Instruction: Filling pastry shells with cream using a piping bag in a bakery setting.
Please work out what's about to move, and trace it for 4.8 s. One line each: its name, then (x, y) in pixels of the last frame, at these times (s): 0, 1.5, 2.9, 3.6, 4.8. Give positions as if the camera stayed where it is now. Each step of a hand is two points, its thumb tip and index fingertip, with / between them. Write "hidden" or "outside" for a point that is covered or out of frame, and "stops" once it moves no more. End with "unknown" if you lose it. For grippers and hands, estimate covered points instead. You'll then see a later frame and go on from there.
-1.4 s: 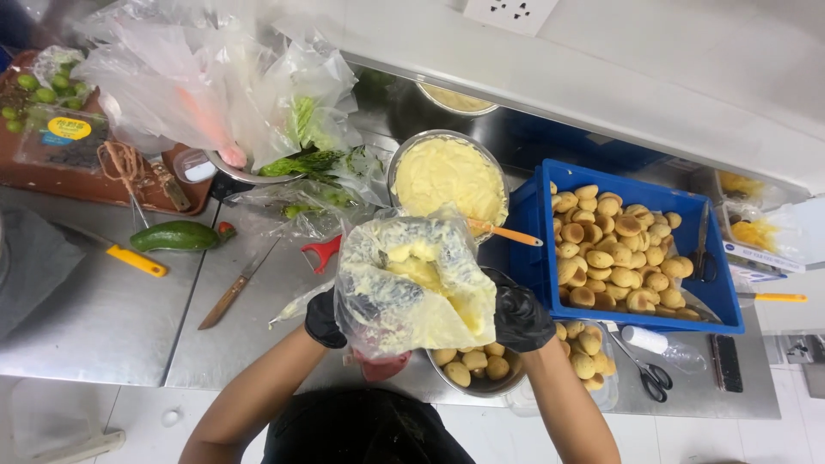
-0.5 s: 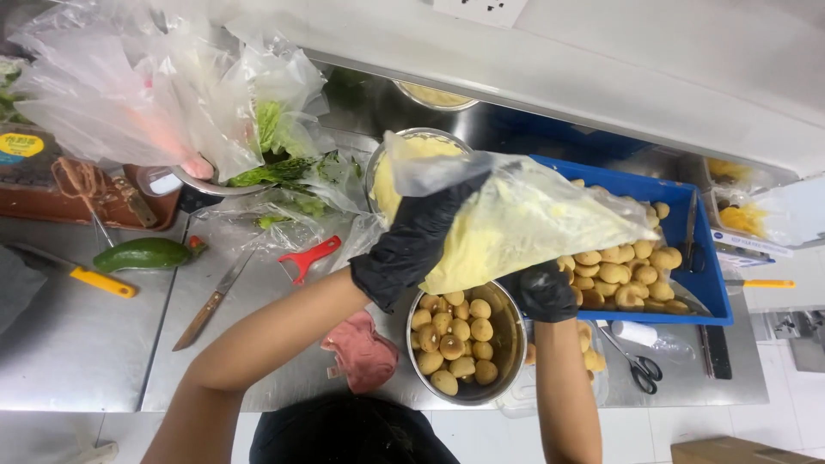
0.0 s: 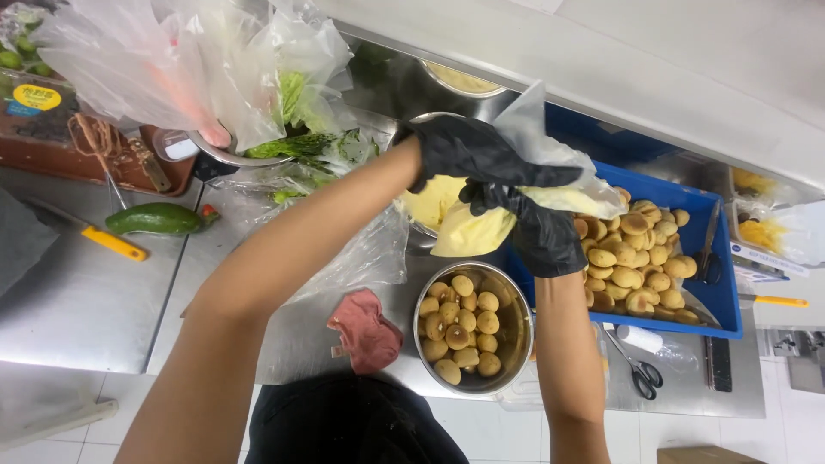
clear piping bag of yellow cream: (496, 213) (397, 283) (426, 301) (513, 238) (524, 184)
left hand: (526, 185)/(517, 172) (348, 271)/(348, 255) (372, 206)/(402, 210) (482, 183)/(495, 193) (380, 288)/(387, 268)
right hand: (525, 193)/(516, 168) (426, 293)/(411, 281) (455, 305)/(437, 291) (574, 272)/(559, 248) (558, 150)/(557, 142)

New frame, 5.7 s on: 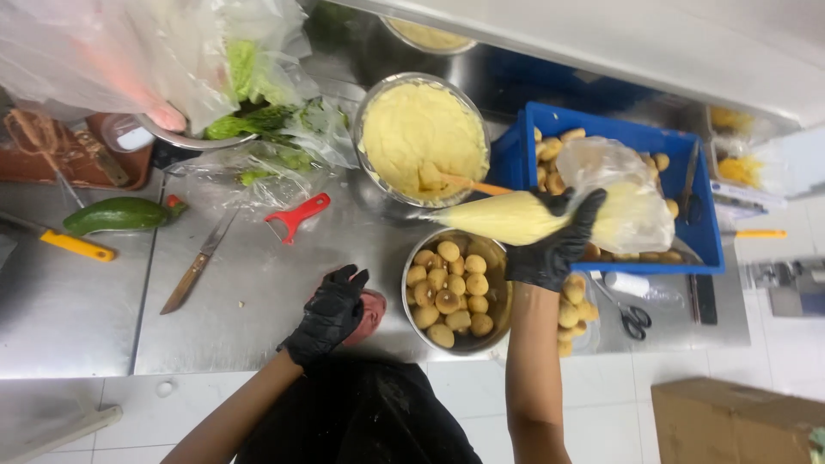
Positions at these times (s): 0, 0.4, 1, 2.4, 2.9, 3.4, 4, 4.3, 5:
clear piping bag of yellow cream: (541, 217) (623, 419) (702, 462) (670, 387) (673, 378) (667, 372) (636, 353) (631, 361) (654, 395)
round golden pastry shell: hidden hidden hidden (581, 353) (577, 347) (575, 343) (548, 317) (412, 297) (436, 310)
left hand: (365, 304)/(372, 279) (574, 414)/(576, 356) (540, 307)/(541, 275) (571, 383)/(566, 326) (569, 378)/(562, 320) (566, 371)/(561, 317) (532, 340)/(530, 289) (399, 304)/(416, 277) (531, 319)/(538, 305)
right hand: (590, 199)/(570, 190) (683, 452)/(653, 381) outside/(756, 463) (774, 395)/(711, 421) (777, 380)/(717, 410) (769, 370)/(712, 402) (690, 338)/(679, 352) (672, 349)/(661, 355) (691, 391)/(675, 385)

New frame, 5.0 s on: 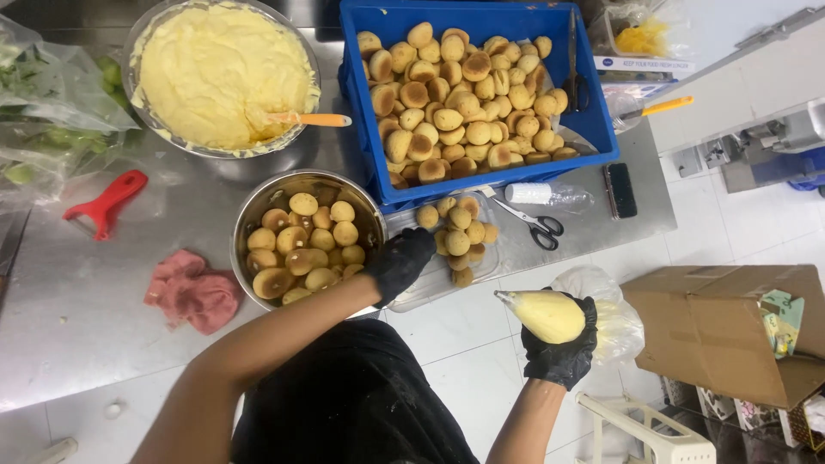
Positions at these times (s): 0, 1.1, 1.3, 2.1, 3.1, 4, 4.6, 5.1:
clear piping bag of yellow cream: (557, 317) (590, 326) (598, 326) (521, 355) (514, 338) (558, 316) (596, 345) (597, 352)
round golden pastry shell: hidden (468, 255) (475, 273) (446, 296) (421, 288) (337, 285) hidden hidden
left hand: (426, 265)/(431, 249) (465, 254)/(473, 236) (474, 301)/(489, 252) (450, 321)/(445, 256) (437, 310)/(424, 250) (350, 284)/(355, 259) (464, 256)/(473, 244) (468, 305)/(488, 268)
right hand: (591, 305)/(576, 302) (639, 319)/(622, 328) (663, 324)/(644, 328) (599, 374)/(538, 334) (580, 348)/(532, 314) (592, 302)/(574, 298) (637, 350)/(630, 334) (663, 364)/(637, 355)

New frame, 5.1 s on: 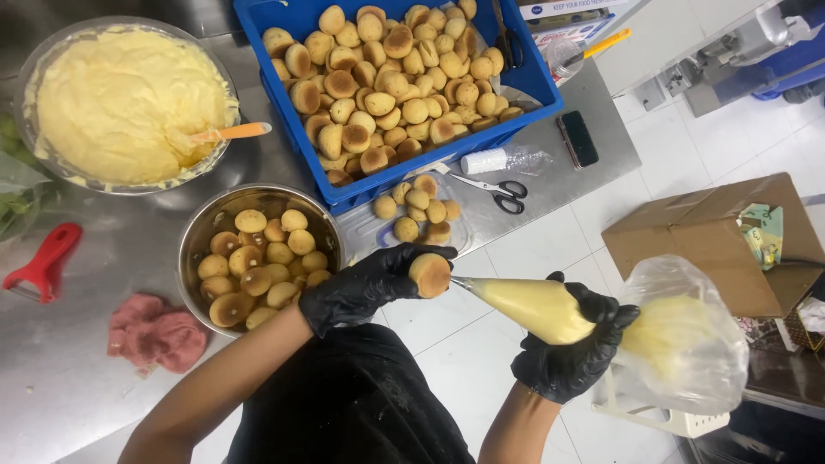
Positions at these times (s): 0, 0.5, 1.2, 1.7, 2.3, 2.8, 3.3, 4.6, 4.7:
clear piping bag of yellow cream: (565, 314) (522, 327) (520, 318) (533, 315) (490, 294) (490, 305) (506, 303) (554, 327) (554, 327)
round golden pastry shell: (429, 273) (414, 289) (405, 291) (400, 297) (320, 238) (274, 235) stops
left hand: (424, 290)/(445, 248) (422, 331)/(430, 261) (416, 331)/(419, 259) (410, 336)/(414, 266) (328, 270)/(332, 222) (370, 269)/(377, 238) (401, 307)/(424, 286) (394, 320)/(408, 299) (399, 314)/(418, 293)
right hand: (629, 316)/(602, 311) (629, 336)/(561, 360) (618, 322)/(562, 346) (635, 312)/(593, 333) (542, 265)/(525, 291) (534, 283)/(519, 303) (557, 295)/(545, 297) (623, 337)/(600, 337) (622, 338)/(599, 337)

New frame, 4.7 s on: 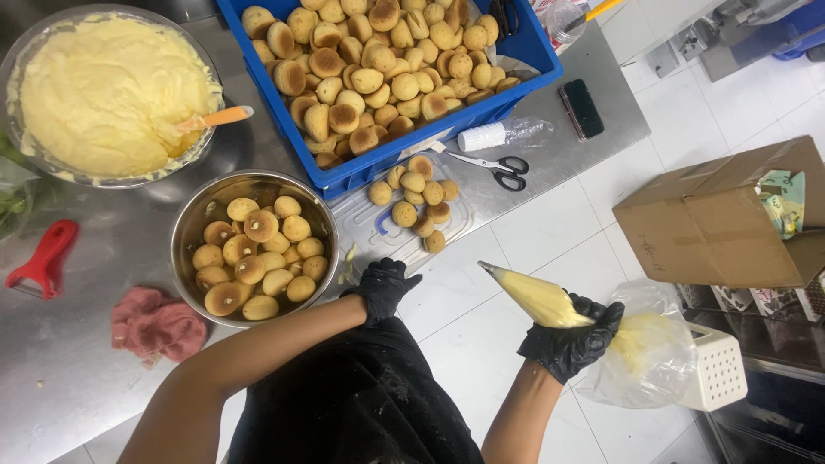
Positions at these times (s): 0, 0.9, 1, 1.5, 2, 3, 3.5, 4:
clear piping bag of yellow cream: (554, 307) (576, 295) (568, 289) (535, 290) (514, 296) (509, 251) (509, 225) (528, 259)
round golden pastry shell: hidden (433, 222) (434, 231) (421, 263) (410, 267) (367, 259) (280, 247) hidden
left hand: (399, 301)/(417, 279) (432, 229)/(434, 218) (428, 237)/(439, 231) (411, 268)/(431, 248) (407, 283)/(424, 244) (355, 272)/(371, 234) (333, 245)/(341, 214) (397, 192)/(400, 186)
right hand: (624, 316)/(600, 315) (649, 303)/(628, 286) (641, 294)/(610, 282) (614, 300)/(635, 294) (596, 318)/(629, 287) (589, 234)/(568, 241) (551, 225)/(530, 206) (571, 247)/(562, 239)

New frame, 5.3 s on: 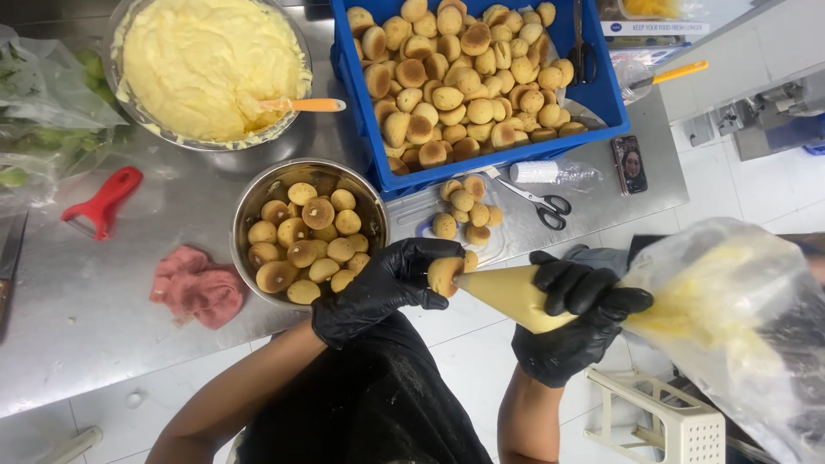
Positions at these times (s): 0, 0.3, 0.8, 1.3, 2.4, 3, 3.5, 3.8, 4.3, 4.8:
clear piping bag of yellow cream: (539, 298) (529, 300) (534, 300) (558, 298) (606, 336) (604, 340) (586, 374) (576, 390) (570, 383) (561, 364)
round golden pastry shell: (445, 276) (439, 274) (440, 271) (447, 277) (350, 229) stops
round golden pastry shell: (445, 226) (445, 226) (445, 226) (445, 226) hidden (482, 297) (480, 323) (489, 340) (488, 337) (471, 325)
left hand: (443, 298)/(456, 250) (437, 300)/(450, 247) (438, 301)/(451, 249) (443, 304)/(458, 255) (453, 247)/(469, 227) (469, 288)/(492, 284) (476, 334)/(495, 306) (481, 352)/(503, 320) (478, 355)/(502, 316) (461, 345)/(484, 300)
right hand: (648, 305)/(577, 312) (631, 312)/(586, 311) (633, 308)/(619, 302) (666, 300)/(629, 305) (645, 318)/(633, 335) (686, 333)/(658, 352) (708, 400)/(638, 417) (704, 428)/(626, 437) (682, 419)/(649, 420) (689, 389)/(613, 410)

